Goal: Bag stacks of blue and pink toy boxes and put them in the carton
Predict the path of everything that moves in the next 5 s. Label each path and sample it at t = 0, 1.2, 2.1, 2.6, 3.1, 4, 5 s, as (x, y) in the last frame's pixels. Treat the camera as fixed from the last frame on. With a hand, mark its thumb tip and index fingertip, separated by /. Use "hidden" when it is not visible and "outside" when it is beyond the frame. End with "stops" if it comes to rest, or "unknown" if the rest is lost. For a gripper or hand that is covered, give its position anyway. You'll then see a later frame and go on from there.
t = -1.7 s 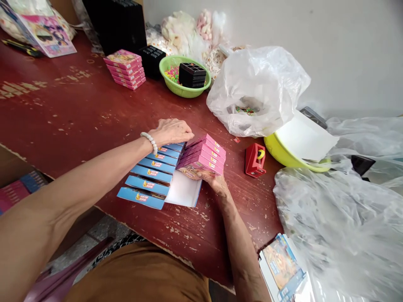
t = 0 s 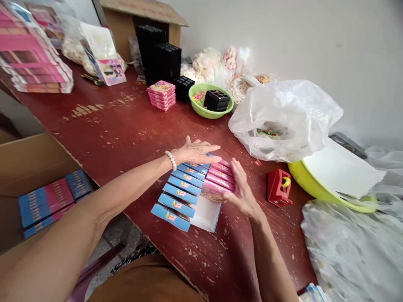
stack of pink toy boxes: (219, 179) (222, 171) stops
stack of pink toy boxes: (161, 95) (162, 100) (191, 124) (202, 128) (211, 128) (240, 209) (212, 192)
left hand: (218, 159)/(216, 148) (170, 114)/(146, 99) (194, 120)/(193, 125) (198, 145)/(193, 109) unknown

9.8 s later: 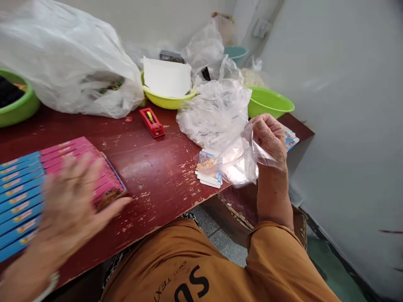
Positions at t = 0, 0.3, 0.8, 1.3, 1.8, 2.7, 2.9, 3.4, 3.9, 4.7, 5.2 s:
clear plastic bag: (236, 158) (176, 167) (164, 175) (156, 181) (143, 162) (117, 139) (113, 140) (96, 133) (92, 126) (52, 88) (64, 111)
right hand: (257, 119)/(253, 130) (203, 126)/(206, 137) unknown

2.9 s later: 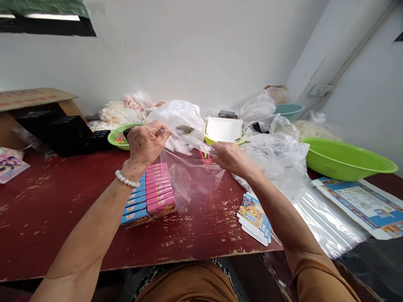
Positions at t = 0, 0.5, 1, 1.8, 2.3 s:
clear plastic bag: (192, 168) (190, 163) (184, 158) (176, 139) (178, 150)
left hand: (168, 129)/(166, 135) (172, 145)/(160, 138) (159, 140)/(154, 137) (134, 134)/(143, 127) (144, 154)/(152, 158)
right hand: (215, 157)/(214, 158) (215, 152)/(211, 161) (211, 145)/(211, 150) (210, 134)/(202, 140) (203, 139)/(208, 145)

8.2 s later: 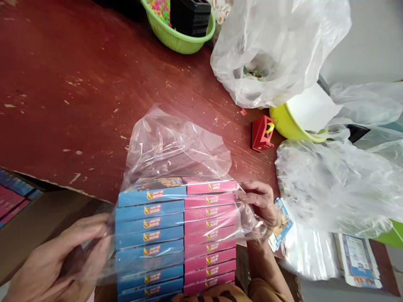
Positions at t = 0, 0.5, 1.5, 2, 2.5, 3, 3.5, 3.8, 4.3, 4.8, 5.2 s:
stack of pink toy boxes: (210, 262) (210, 262) (210, 262) (221, 272) (229, 153) (238, 160) (236, 163) (239, 159) (243, 166) (246, 171) (235, 163)
display tray of blue toy boxes: (151, 239) (151, 239) (151, 239) (153, 256) (174, 154) (179, 164) (177, 165) (176, 158) (179, 167) (178, 169) (173, 161)
clear plastic bag: (179, 180) (181, 189) outside outside (212, 153) (226, 155) (218, 157) (215, 146) (218, 155) (232, 155) (197, 140)
right hand: (239, 199)/(235, 197) (240, 238)/(228, 223) outside outside/(290, 301) (323, 127)/(297, 140) (221, 241)/(219, 233) (220, 243)/(214, 247) (217, 225)/(217, 223) (209, 241)/(218, 219) (217, 274)/(203, 215) (201, 93)/(221, 71)

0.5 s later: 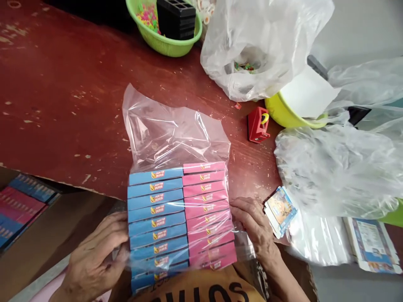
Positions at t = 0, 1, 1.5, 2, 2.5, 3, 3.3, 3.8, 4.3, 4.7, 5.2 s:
stack of pink toy boxes: (211, 239) (211, 239) (216, 245) (219, 142) (225, 148) (224, 151) (225, 146) (228, 152) (228, 154) (223, 151) (223, 151)
display tray of blue toy boxes: (158, 225) (158, 225) (156, 236) (170, 149) (174, 156) (172, 158) (170, 151) (173, 158) (170, 158) (167, 154) (167, 154)
clear plastic bag: (179, 180) (197, 273) outside (197, 141) (201, 138) (198, 142) (193, 132) (195, 139) (203, 136) (184, 132) (174, 132)
left hand: (120, 235)/(134, 244) outside unknown
right hand: (236, 221)/(224, 208) (275, 300)/(252, 292) (299, 278)/(275, 266) (294, 109)/(277, 124) (210, 216)/(208, 209) (212, 220)/(209, 227) (208, 205)/(211, 206) (201, 217)/(211, 202) (199, 232)/(195, 197) (179, 91)/(198, 71) (175, 44)/(202, 62)

